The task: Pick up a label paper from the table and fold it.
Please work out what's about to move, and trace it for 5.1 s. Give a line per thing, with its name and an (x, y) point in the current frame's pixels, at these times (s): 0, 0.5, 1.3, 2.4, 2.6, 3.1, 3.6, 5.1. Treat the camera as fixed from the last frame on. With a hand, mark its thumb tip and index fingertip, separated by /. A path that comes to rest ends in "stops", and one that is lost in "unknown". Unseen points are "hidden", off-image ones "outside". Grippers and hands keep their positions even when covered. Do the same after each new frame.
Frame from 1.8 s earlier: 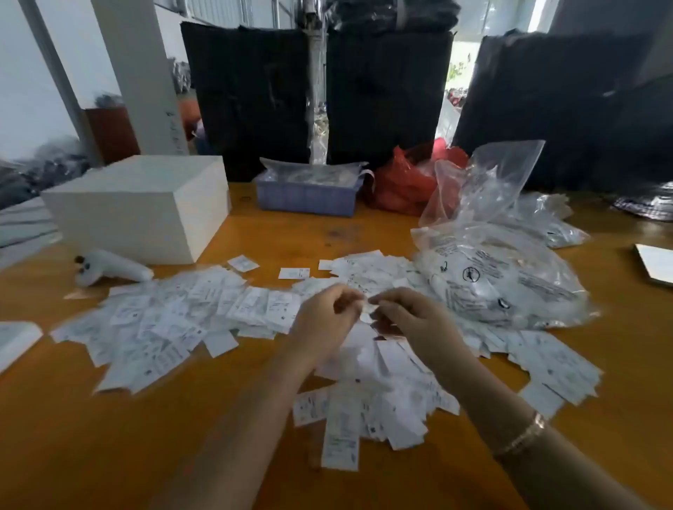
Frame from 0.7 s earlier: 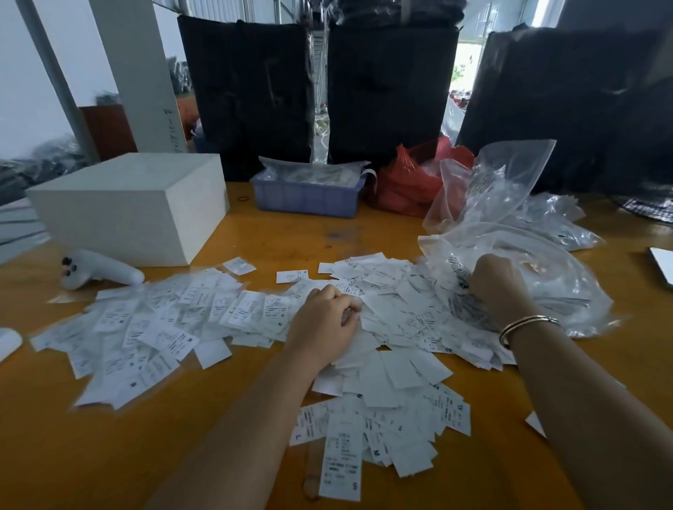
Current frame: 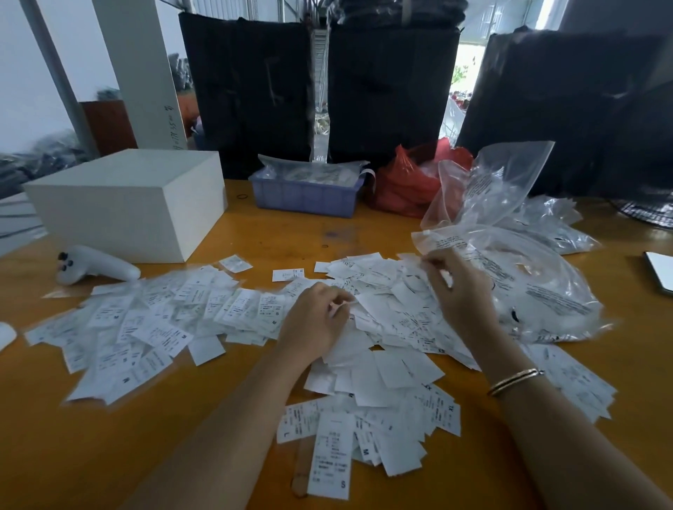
white printed label paper: hidden hidden hidden (390, 274) (386, 272) (369, 281) stops
small clear plastic sleeve: (423, 269) (357, 291) (328, 279) (351, 302) (353, 304) (339, 306) stops
left hand: (347, 297)/(354, 293) (351, 285)/(353, 288) (322, 265)/(331, 271) (358, 291)/(362, 288) (360, 290)/(364, 289) (346, 284)/(351, 288) (345, 284)/(350, 284) (341, 277)/(347, 285)
right hand: (424, 264)/(421, 264) (369, 287)/(366, 279) (368, 295)/(369, 309) (384, 268)/(393, 266) (380, 269)/(383, 264) (362, 280)/(363, 290) (371, 276)/(371, 278) (368, 276)/(365, 276)

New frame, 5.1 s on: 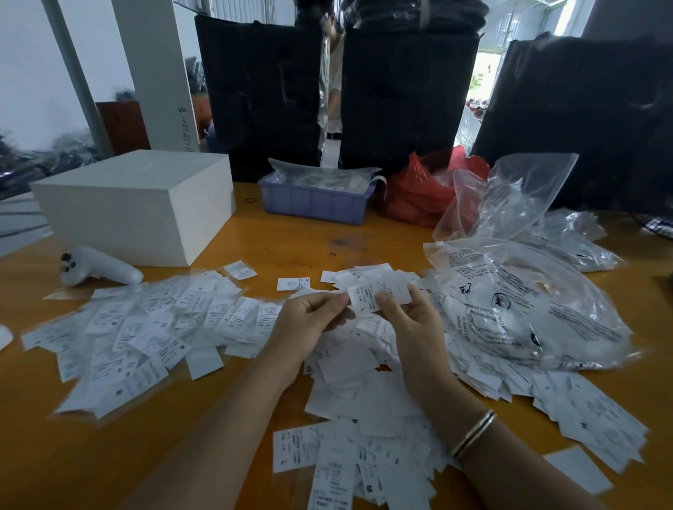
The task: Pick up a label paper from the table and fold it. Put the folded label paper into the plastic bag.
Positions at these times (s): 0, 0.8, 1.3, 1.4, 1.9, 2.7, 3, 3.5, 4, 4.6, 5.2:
white printed label paper: (379, 295) (389, 288) (390, 286) (391, 284) (374, 295) (337, 323) (310, 317) hidden hidden hidden hidden
small clear plastic sleeve: (341, 322) (344, 321) (345, 320) (346, 321) (339, 319) (337, 323) (310, 317) hidden hidden hidden hidden
left hand: (348, 291)/(354, 299) (350, 295)/(354, 298) (357, 301)/(352, 296) (359, 304)/(353, 294) (349, 293)/(348, 286) (345, 292)/(343, 293) (317, 283)/(315, 286) (261, 291)/(245, 277) (307, 300)/(307, 293) (361, 309)/(359, 291) (334, 293)/(341, 295)
right hand: (377, 291)/(374, 291) (385, 287)/(381, 285) (388, 284)/(386, 282) (388, 283)/(386, 280) (369, 294)/(367, 291) (357, 302)/(351, 298) (400, 271)/(390, 262) (497, 291)/(491, 293) (517, 278)/(509, 262) (362, 303)/(363, 277) (364, 306)/(360, 280)

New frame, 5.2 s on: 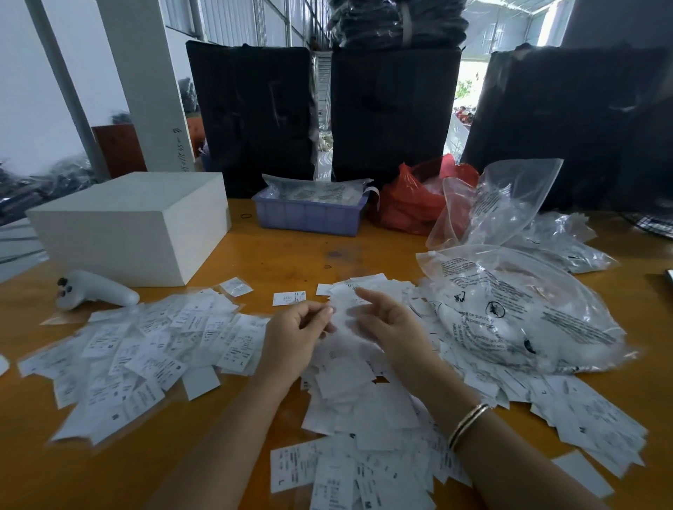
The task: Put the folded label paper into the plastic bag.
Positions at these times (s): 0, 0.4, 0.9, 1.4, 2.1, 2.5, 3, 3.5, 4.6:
large clear plastic bag with printed warnings: (520, 309) (520, 309) (522, 309) (496, 300) (466, 298) stops
small clear plastic sleeve: (341, 319) (328, 319) (335, 322) (335, 321) (316, 314) (279, 324) (350, 309) (340, 319) (336, 320)
left hand: (328, 306)/(335, 308) (323, 302)/(331, 299) (327, 311)/(329, 312) (329, 315)/(332, 315) (306, 306)/(316, 304) (272, 305)/(273, 308) (338, 315)/(335, 305) (328, 310)/(339, 307) (348, 312)/(331, 289)
right hand: (359, 318)/(353, 292) (405, 285)/(398, 257) (506, 268)/(502, 276) (430, 280)/(424, 294) (361, 314)/(356, 318) (366, 314)/(365, 320) (372, 309)/(358, 295) (370, 309)/(353, 294) (348, 321)/(339, 316)

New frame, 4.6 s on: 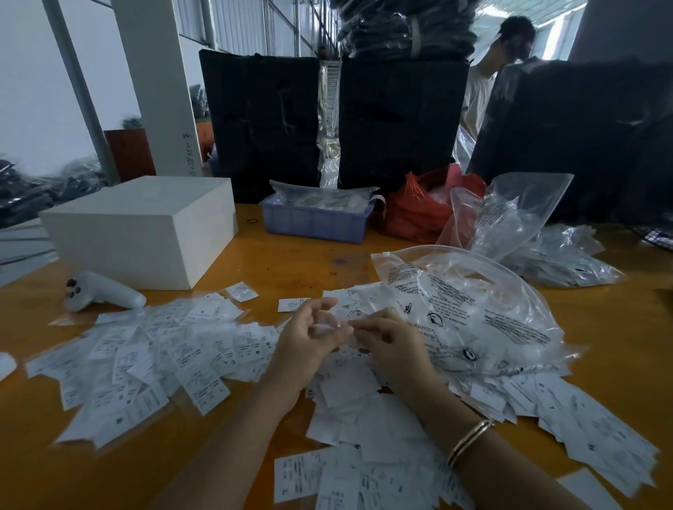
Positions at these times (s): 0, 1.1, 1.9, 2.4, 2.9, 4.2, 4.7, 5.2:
white printed label paper: hidden (365, 312) (364, 314) (359, 316) (360, 316) (325, 338) hidden hidden
small clear plastic sleeve: (342, 328) (343, 346) (343, 348) (344, 347) (343, 348) (325, 338) hidden hidden
left hand: (355, 320)/(338, 297) (354, 334)/(353, 332) (355, 338)/(354, 337) (354, 337)/(347, 338) (352, 339)/(348, 336) (336, 311)/(327, 326) (275, 314)/(253, 291) (344, 323)/(350, 314)
right hand: (354, 329)/(345, 324) (375, 310)/(371, 307) (375, 311)/(370, 305) (372, 315)/(368, 309) (378, 312)/(373, 305) (371, 305)/(356, 295) (455, 314)/(453, 314) (404, 280)/(396, 271)

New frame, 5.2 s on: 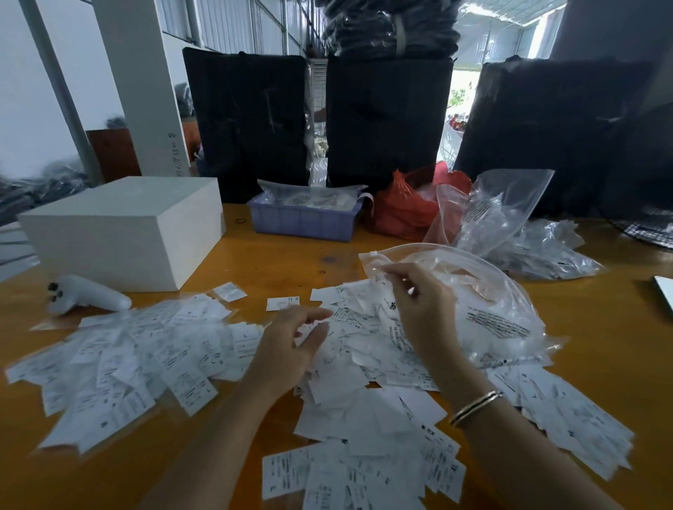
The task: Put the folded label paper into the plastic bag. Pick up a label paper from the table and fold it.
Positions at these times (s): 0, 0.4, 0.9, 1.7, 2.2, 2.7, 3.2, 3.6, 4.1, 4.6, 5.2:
white printed label paper: hidden hidden hidden (358, 314) (370, 297) (363, 301) (352, 311) (349, 313) (350, 317) (348, 321) (328, 348)
small clear plastic sleeve: (379, 284) (329, 323) (292, 306) (326, 326) (332, 330) (332, 332) (326, 333) (328, 338) (325, 338) (328, 339) (328, 348)
left hand: (331, 321)/(337, 312) (323, 321)/(326, 319) (287, 300)/(289, 299) (327, 318)/(330, 304) (338, 322)/(336, 304) (338, 322)/(336, 306) (329, 311)/(334, 306) (333, 317)/(332, 305) (324, 308)/(328, 311) (328, 313)/(332, 314) (329, 316)/(332, 315)
right hand: (389, 276)/(382, 268) (346, 307)/(336, 294) (301, 322)/(314, 316) (359, 313)/(367, 283) (359, 303)/(365, 302) (355, 306)/(358, 301) (355, 312)/(363, 333) (352, 314)/(368, 335) (355, 315)/(371, 335) (354, 321)/(365, 337) (337, 329)/(331, 328)

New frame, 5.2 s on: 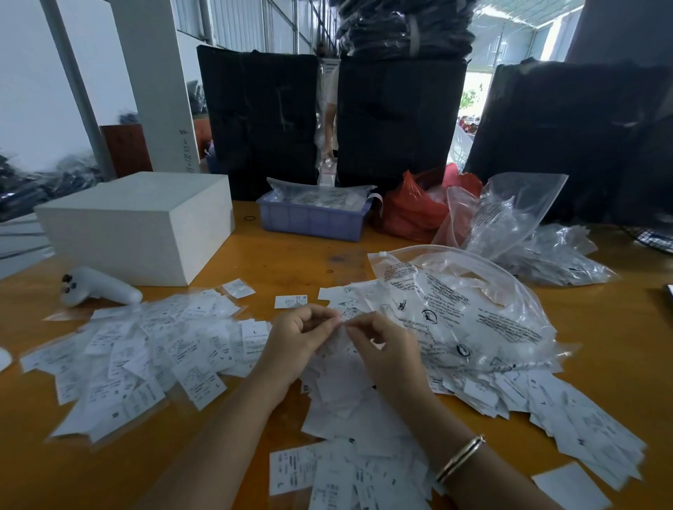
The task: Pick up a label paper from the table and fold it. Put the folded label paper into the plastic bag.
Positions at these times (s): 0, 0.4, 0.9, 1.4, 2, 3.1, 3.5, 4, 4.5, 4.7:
white printed label paper: (336, 347) (321, 343) hidden hidden hidden hidden hidden hidden hidden hidden
white printed label paper: hidden hidden hidden hidden hidden (331, 331) (337, 331) (339, 335) (361, 308) (368, 303)
small clear plastic sleeve: (336, 347) (321, 343) hidden hidden hidden hidden hidden hidden hidden hidden
small clear plastic sleeve: hidden hidden hidden hidden (315, 304) (294, 293) (305, 302) (314, 308) (333, 327) (335, 335)
left hand: (338, 316)/(341, 314) (327, 309)/(327, 311) (242, 304)/(242, 295) (335, 334)/(347, 331) (320, 305)/(319, 295) (287, 289)/(294, 293) (304, 302)/(311, 298) (313, 306)/(320, 307) (339, 323)/(338, 324) (344, 328)/(338, 325)
right hand: (346, 328)/(340, 328) (352, 325)/(353, 322) (451, 297)/(454, 302) (455, 280)/(450, 292) (345, 305)/(338, 307) (334, 314)/(335, 327) (351, 324)/(346, 305) (364, 318)/(354, 313) (374, 312)/(388, 282) (381, 307)/(383, 292)

